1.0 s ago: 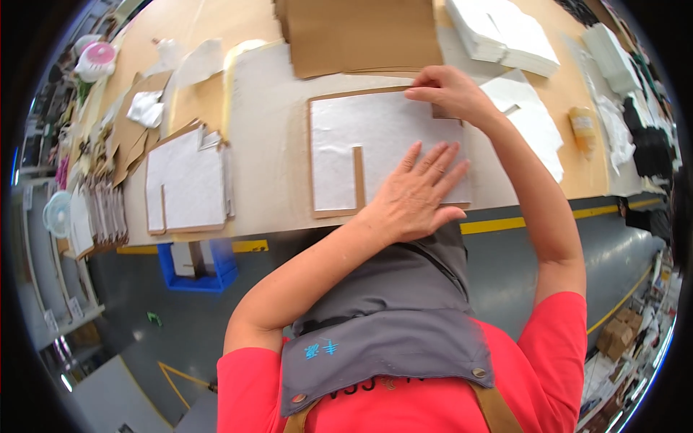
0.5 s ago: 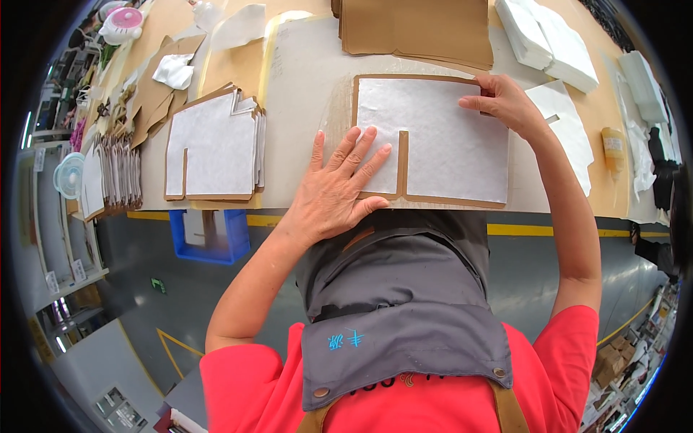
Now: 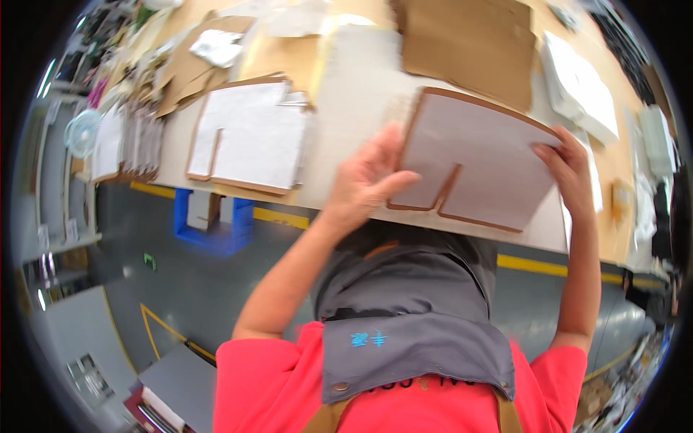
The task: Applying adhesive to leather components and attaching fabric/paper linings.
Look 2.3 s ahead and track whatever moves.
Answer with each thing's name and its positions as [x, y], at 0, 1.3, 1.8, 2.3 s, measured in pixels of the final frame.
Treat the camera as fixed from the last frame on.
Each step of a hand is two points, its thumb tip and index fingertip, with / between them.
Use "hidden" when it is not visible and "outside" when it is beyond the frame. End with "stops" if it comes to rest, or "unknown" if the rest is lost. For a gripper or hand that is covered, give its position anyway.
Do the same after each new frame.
brown leather panel with white slotted lining: [476, 160] [268, 140] [264, 123] [264, 123]
left hand: [408, 169]/[404, 137] [245, 153]/[239, 122] [306, 129]/[309, 88] [391, 66]/[391, 57]
right hand: [538, 147]/[538, 135] [456, 96]/[458, 87] [456, 93]/[455, 95] [457, 77]/[459, 75]

